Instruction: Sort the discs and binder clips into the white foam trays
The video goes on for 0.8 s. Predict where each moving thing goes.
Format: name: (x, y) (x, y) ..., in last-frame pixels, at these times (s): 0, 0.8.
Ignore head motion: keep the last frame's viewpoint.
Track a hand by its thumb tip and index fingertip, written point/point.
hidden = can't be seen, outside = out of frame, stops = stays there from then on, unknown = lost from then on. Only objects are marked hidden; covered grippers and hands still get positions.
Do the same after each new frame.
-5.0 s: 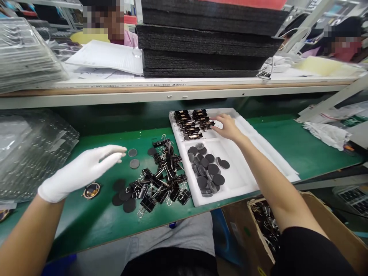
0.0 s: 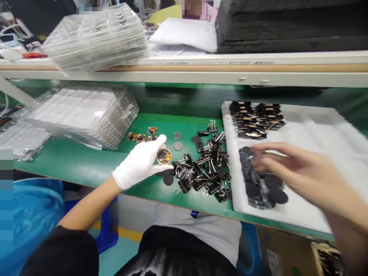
gold-rimmed watch case: (164, 156) (221, 136)
left hand: (169, 167)/(165, 138) (223, 143)/(230, 119)
right hand: (249, 159)/(242, 149) (221, 141)/(221, 131)

